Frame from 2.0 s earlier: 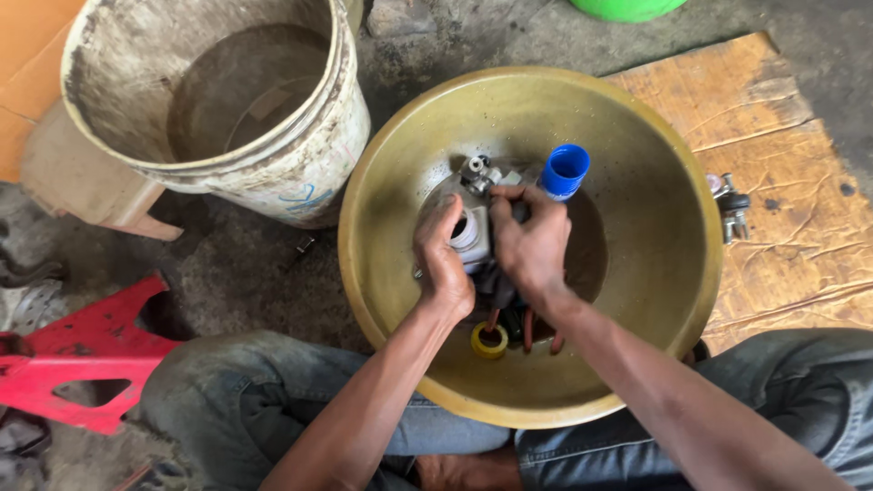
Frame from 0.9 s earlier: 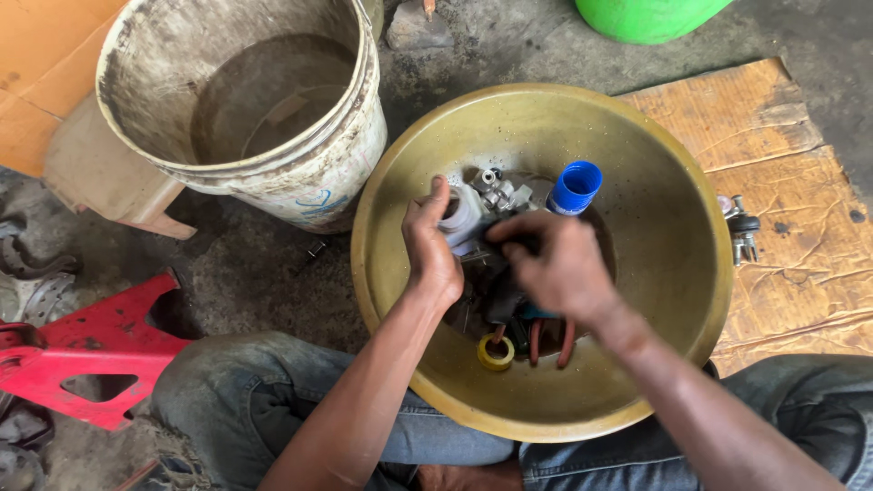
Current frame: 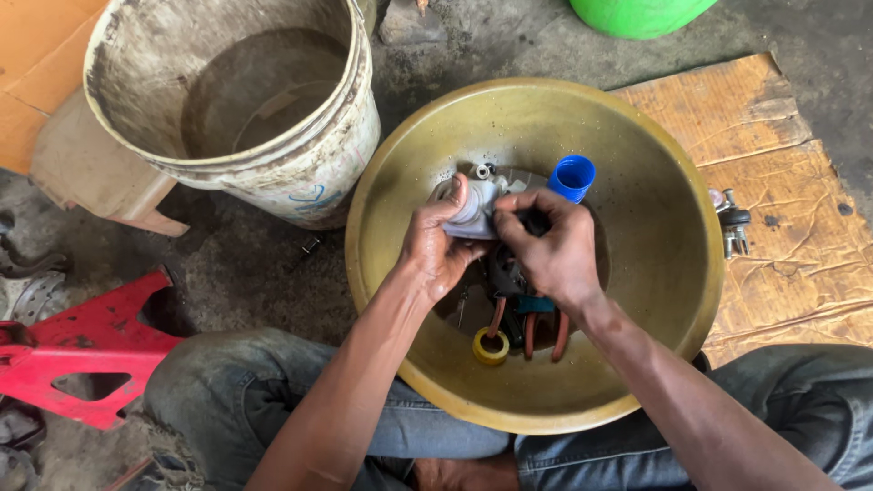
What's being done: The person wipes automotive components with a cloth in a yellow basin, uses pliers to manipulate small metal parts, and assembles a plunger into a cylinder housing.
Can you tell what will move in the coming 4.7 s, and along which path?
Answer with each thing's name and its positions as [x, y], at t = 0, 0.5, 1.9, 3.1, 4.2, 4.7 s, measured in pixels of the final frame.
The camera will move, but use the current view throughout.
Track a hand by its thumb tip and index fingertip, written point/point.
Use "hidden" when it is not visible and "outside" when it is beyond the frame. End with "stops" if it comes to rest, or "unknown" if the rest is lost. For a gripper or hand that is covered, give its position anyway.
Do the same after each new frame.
translucent white plastic fluid reservoir: [471, 211] [483, 222] [465, 213] [481, 230] [457, 211] [477, 206]
black wiping cloth: [509, 262] [520, 263] [569, 289] [510, 268] [477, 270] [486, 274]
left hand: [461, 189]/[480, 190] [476, 190]/[487, 193] [453, 180]/[463, 184] [459, 195]/[482, 199] [453, 183]/[452, 195] [461, 191]/[461, 192]
right hand: [503, 218]/[503, 205] [512, 200]/[513, 194] [584, 274]/[603, 268] [506, 202]/[510, 203] [480, 243]/[479, 213] [478, 254]/[465, 238]

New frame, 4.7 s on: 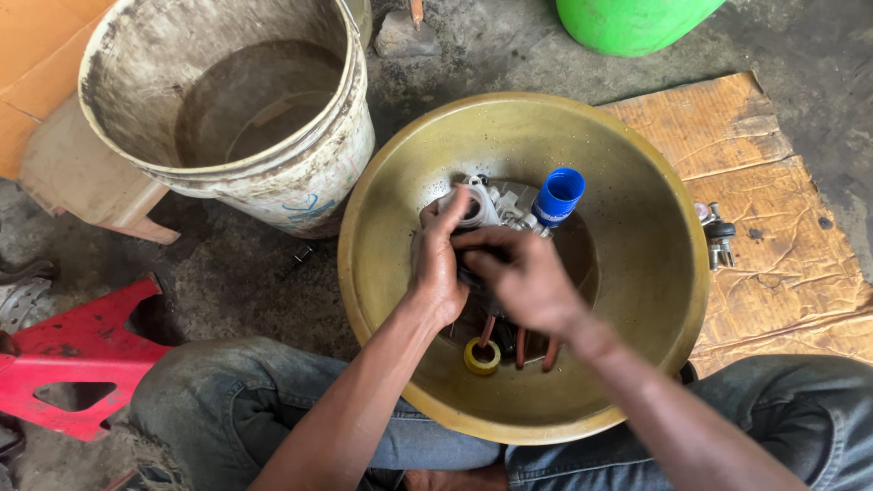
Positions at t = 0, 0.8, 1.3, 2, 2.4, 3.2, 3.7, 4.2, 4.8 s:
translucent white plastic fluid reservoir: [473, 213] [481, 235] [477, 258] [475, 255] [492, 274] [504, 283] [450, 293] [499, 292] hidden
black wiping cloth: [482, 280] [568, 292] [546, 245] [505, 259] [522, 277] [524, 280] [483, 312] [507, 282] [513, 281]
left hand: [458, 198]/[458, 199] [491, 282]/[458, 220] [478, 306]/[459, 234] [498, 294]/[481, 230] [487, 284]/[496, 232] [488, 284]/[497, 235] [469, 319]/[504, 272] [482, 313]/[484, 288] [479, 298]/[482, 253]
right hand: [474, 261]/[462, 244] [570, 264]/[568, 254] [563, 190]/[538, 185] [514, 229]/[526, 203] [529, 222]/[523, 226] [526, 227]/[504, 239] [514, 302]/[507, 285] [523, 254]/[511, 253] [525, 238]/[515, 239]

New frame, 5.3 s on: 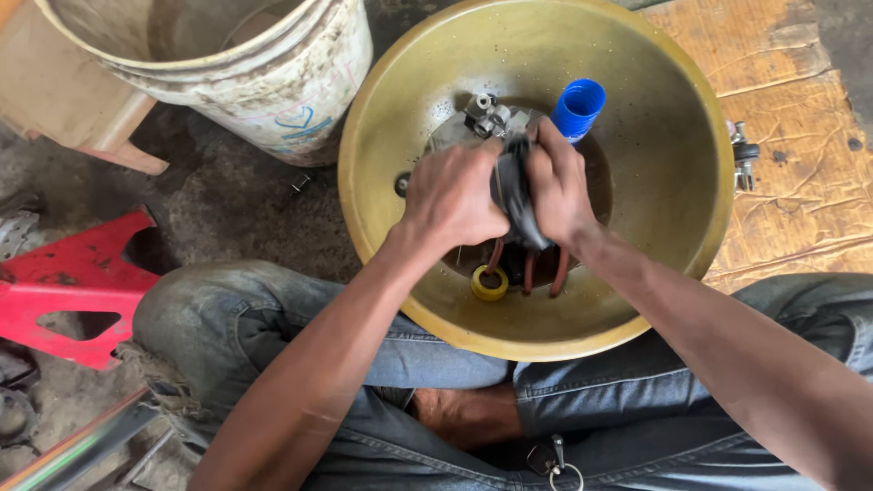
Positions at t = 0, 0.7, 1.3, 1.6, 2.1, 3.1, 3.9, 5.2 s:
translucent white plastic fluid reservoir: hidden [497, 199] [485, 166] [486, 174] [482, 158] [470, 175] [453, 221] [477, 162]
black wiping cloth: [516, 195] [519, 203] [592, 200] [553, 203] [555, 168] [516, 202] [503, 216] [530, 186]
left hand: [494, 210]/[488, 168] [481, 212]/[489, 156] [488, 211]/[482, 133] [487, 209]/[498, 142] [466, 200]/[469, 131] [439, 204]/[465, 146] [406, 248]/[450, 225] [482, 102]/[488, 124]
right hand: [537, 149]/[526, 147] [532, 141]/[513, 160] [630, 144]/[636, 135] [581, 198]/[587, 176] [565, 117]/[595, 118] [545, 204]/[530, 200] [535, 268]/[498, 236] [512, 263]/[485, 248]

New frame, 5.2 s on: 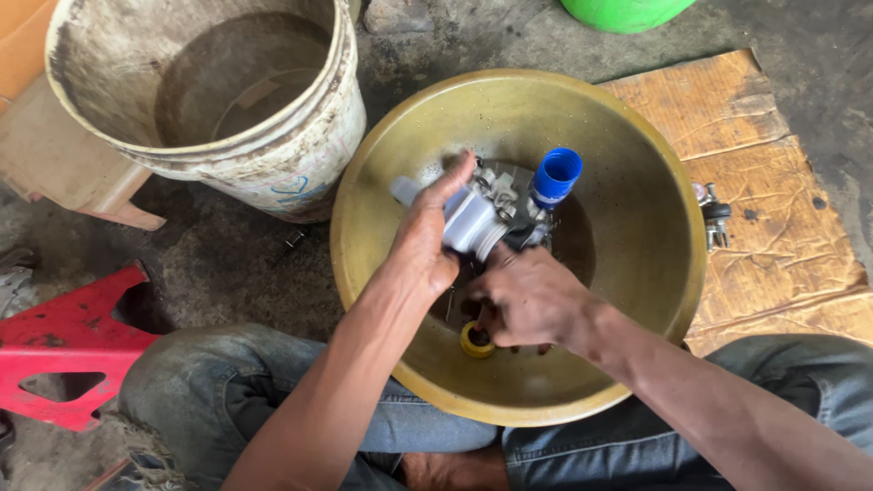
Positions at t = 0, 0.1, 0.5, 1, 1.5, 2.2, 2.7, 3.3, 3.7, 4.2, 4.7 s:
translucent white plastic fluid reservoir: [468, 220] [468, 224] [467, 207] [470, 196] [472, 216] [472, 210] [424, 190] [433, 197] [458, 204] [453, 208] [475, 216]
black wiping cloth: [520, 241] [521, 244] [475, 277] [491, 266] [472, 284] [474, 292] [563, 224] [604, 241] [502, 224] [506, 220] [505, 270]
left hand: [471, 167]/[478, 182] [481, 184]/[485, 183] [462, 199]/[477, 187] [449, 205]/[495, 168] [479, 183]/[490, 180] [479, 182]/[483, 178] [386, 159]/[441, 155] [395, 166]/[473, 181] [439, 180]/[468, 186] [428, 179]/[465, 185] [454, 194]/[483, 190]
right hand: [504, 317]/[477, 302] [494, 322]/[474, 307] [489, 304]/[519, 284] [529, 295]/[558, 289] [502, 313]/[506, 301] [509, 298]/[501, 293] [609, 177]/[626, 173] [563, 272]/[550, 255] [522, 219]/[526, 202] [541, 214]/[522, 193] [540, 271]/[500, 247]

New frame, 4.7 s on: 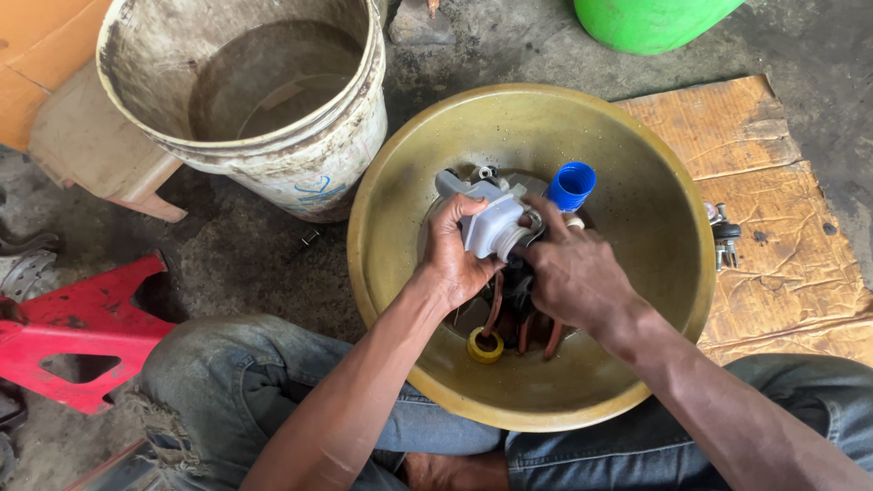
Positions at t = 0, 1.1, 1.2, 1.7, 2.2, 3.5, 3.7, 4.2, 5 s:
translucent white plastic fluid reservoir: [492, 222] [488, 215] [471, 205] [494, 218] [503, 224] [496, 213] [491, 219] stops
black wiping cloth: [520, 277] [521, 279] [517, 268] [504, 274] [509, 296] [502, 287] [501, 294] [489, 302] [498, 294]
left hand: [474, 200]/[501, 198] [466, 199]/[497, 192] [452, 191]/[489, 184] [475, 215]/[488, 205] [497, 209]/[511, 207] [483, 205]/[506, 191] [472, 212]/[507, 194] [468, 214]/[509, 200] [479, 203]/[519, 200]
right hand: [554, 279]/[515, 254] [520, 234]/[532, 221] [516, 259]/[514, 216] [501, 271]/[491, 250] [515, 285]/[513, 254] [517, 280]/[511, 247] [502, 298]/[491, 264] [497, 297]/[491, 269] [506, 295]/[499, 268]

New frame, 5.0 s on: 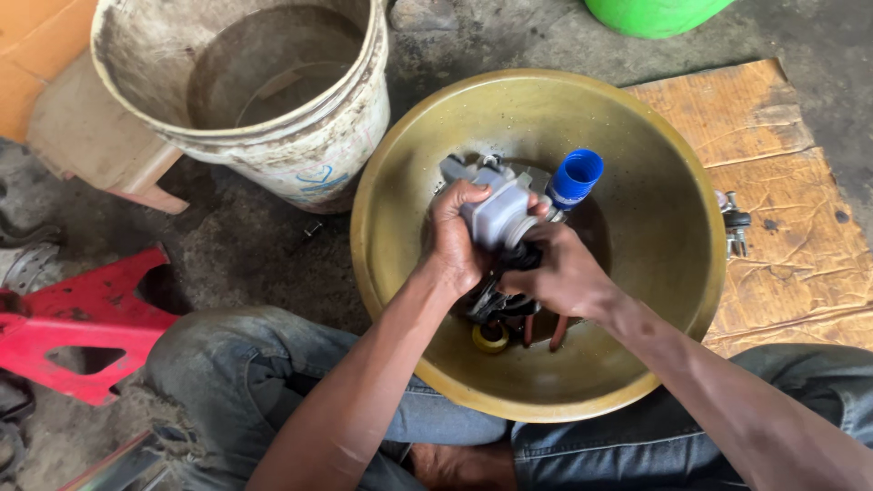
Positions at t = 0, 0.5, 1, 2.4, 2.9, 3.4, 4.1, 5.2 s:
translucent white plastic fluid reservoir: [498, 210] [511, 219] [515, 207] [449, 191] [447, 194] [469, 202] [491, 207] [484, 199]
black wiping cloth: [502, 284] [494, 309] [509, 298] [610, 234] [573, 247] [517, 234] [514, 251] [498, 272]
left hand: [483, 190]/[524, 187] [507, 200]/[534, 199] [495, 207]/[545, 198] [425, 160]/[501, 165] [417, 164]/[493, 169] [449, 169]/[490, 177] [483, 183]/[499, 186] [452, 200]/[516, 173]
right hand: [510, 285]/[504, 257] [536, 296]/[543, 266] [526, 301]/[492, 260] [632, 226]/[608, 192] [586, 273]/[574, 256] [532, 249]/[525, 206] [525, 319]/[515, 306] [538, 285]/[540, 260]

